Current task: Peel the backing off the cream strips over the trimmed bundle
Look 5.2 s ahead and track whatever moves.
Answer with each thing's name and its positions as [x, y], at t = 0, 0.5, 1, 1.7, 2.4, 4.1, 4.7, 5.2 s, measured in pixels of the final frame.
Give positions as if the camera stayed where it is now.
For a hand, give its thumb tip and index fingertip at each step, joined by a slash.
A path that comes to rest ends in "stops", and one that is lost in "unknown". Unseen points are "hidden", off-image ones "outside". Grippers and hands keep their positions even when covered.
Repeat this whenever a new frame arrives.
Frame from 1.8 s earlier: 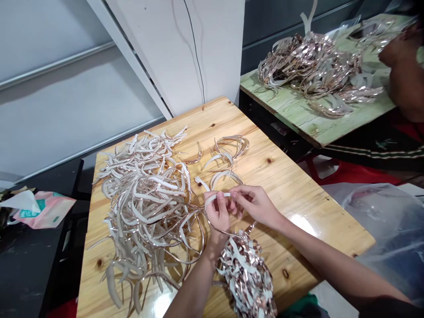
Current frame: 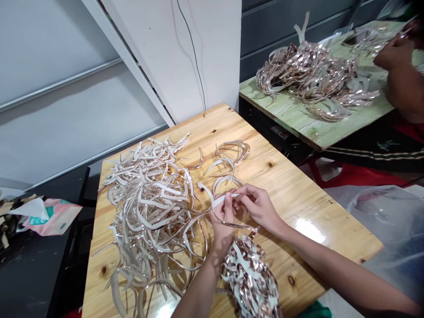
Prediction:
cream strip with metallic backing: [221, 200] [224, 200] [225, 200] [224, 199] [229, 196] [234, 202] [238, 206] [243, 204]
left hand: [230, 194]/[240, 200] [230, 196]/[238, 192] [234, 197]/[242, 193] [231, 195]/[239, 194] [235, 205]/[237, 210] unknown
right hand: [236, 194]/[234, 198] [236, 193]/[235, 193] [239, 195]/[240, 197] [238, 196]/[237, 202] [238, 214]/[248, 220] [239, 197]/[241, 208] [247, 192]/[252, 204] [253, 184]/[260, 197]

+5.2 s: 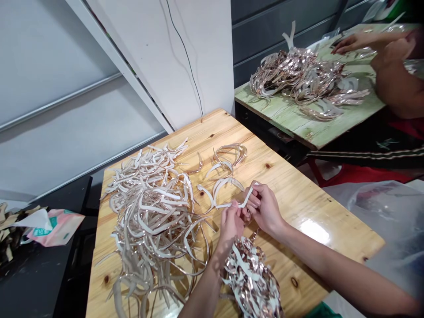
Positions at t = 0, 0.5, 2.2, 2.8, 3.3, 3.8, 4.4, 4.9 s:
cream strip with metallic backing: [241, 206] [244, 204] [231, 209] [237, 207] [238, 214] [242, 210] [247, 210] [239, 212]
left hand: [235, 199]/[238, 214] [240, 197]/[242, 202] unknown
right hand: [250, 185]/[258, 198] [260, 181]/[265, 192] [237, 201]/[241, 213] [251, 184]/[259, 195] [248, 199]/[258, 209] [259, 183]/[267, 194] [269, 176]/[277, 184] [280, 166]/[276, 169]

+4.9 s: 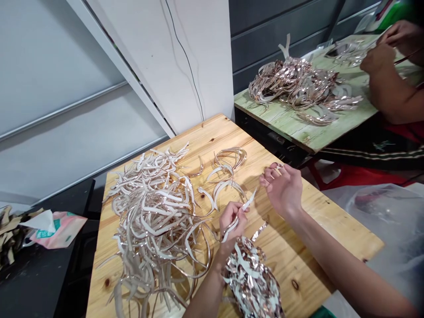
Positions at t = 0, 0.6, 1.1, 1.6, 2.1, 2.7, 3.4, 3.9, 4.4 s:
cream strip with metallic backing: [240, 214] [229, 211] [230, 210] [195, 222] hidden hidden hidden hidden hidden
cream strip with metallic backing: [209, 197] [209, 197] [209, 197] [209, 197] [209, 197] [209, 197] [200, 200] [218, 193] [226, 195]
left hand: [248, 211]/[243, 218] [229, 208]/[234, 211] [228, 204]/[235, 217] [202, 201]/[211, 215] [122, 200]/[129, 191] [119, 206]/[125, 210] [130, 205]/[137, 213] [229, 197]/[233, 210] [222, 193]/[226, 193]
right hand: [278, 168]/[274, 171] [239, 203]/[238, 206] [242, 197]/[239, 198] [245, 268]/[240, 241] unknown

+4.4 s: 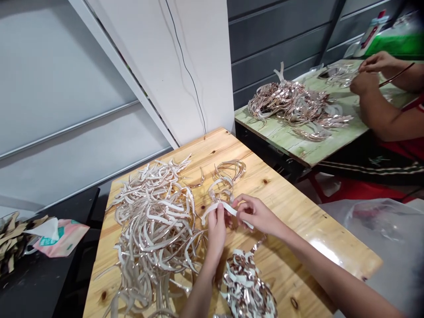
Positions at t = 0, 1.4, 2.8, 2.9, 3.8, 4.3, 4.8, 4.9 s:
cream strip with metallic backing: [227, 207] [228, 204] [217, 217] [217, 217] [224, 219] [217, 213] [220, 216] [218, 221]
left hand: [222, 205]/[226, 205] [231, 207]/[228, 210] [228, 207]/[233, 201] [229, 209]/[233, 202] [231, 213]/[235, 207] [226, 210]/[232, 223] [230, 218]/[236, 225] [229, 218]/[236, 226]
right hand: [237, 217]/[233, 208] [235, 213]/[233, 202] [230, 209]/[228, 212] [230, 209]/[229, 212] [232, 209]/[233, 215] [234, 218]/[235, 219] [233, 224]/[236, 226] [234, 224]/[237, 226]

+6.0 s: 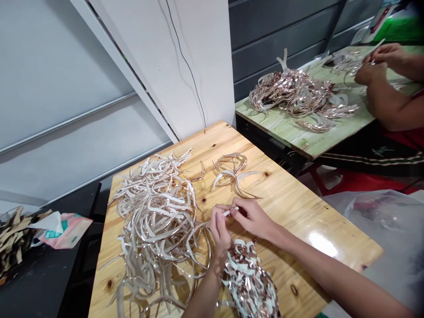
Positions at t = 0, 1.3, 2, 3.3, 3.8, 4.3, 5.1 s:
cream strip with metallic backing: [227, 213] [233, 212] [239, 208] [230, 213] [227, 210] [236, 215] [241, 212]
left hand: [221, 212]/[230, 217] [229, 208]/[235, 216] [229, 203]/[238, 207] unknown
right hand: [231, 211]/[238, 218] [240, 203]/[245, 213] [257, 186]/[265, 194] [238, 206]/[241, 215] [246, 194]/[252, 204] [243, 204]/[248, 214] [267, 180]/[277, 191]

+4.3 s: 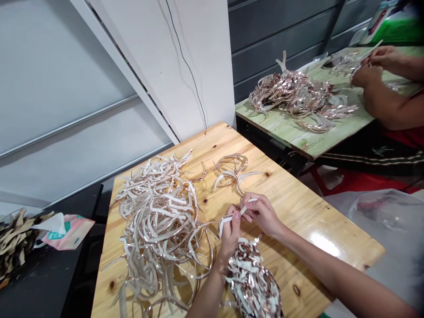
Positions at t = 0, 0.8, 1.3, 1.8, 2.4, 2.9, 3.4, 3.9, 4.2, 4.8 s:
cream strip with metallic backing: [237, 215] [243, 211] [245, 209] [227, 203] [226, 211] [222, 209] [222, 210] [211, 214] [215, 217] [221, 208]
left hand: [243, 216]/[238, 218] [245, 212]/[247, 215] [244, 211]/[247, 218] [222, 211]/[230, 211] [231, 210]/[230, 207] [229, 205]/[233, 210] [233, 207]/[235, 215] [225, 206]/[228, 211] [227, 207]/[231, 212] [229, 206]/[230, 210]
right hand: [244, 204]/[250, 214] [268, 180]/[278, 191] [277, 176]/[284, 184] [239, 194]/[235, 194] [233, 206]/[236, 211] [235, 209]/[239, 213] [241, 216]/[245, 218] [231, 216]/[237, 215] [231, 209]/[237, 215] [232, 214]/[241, 216]

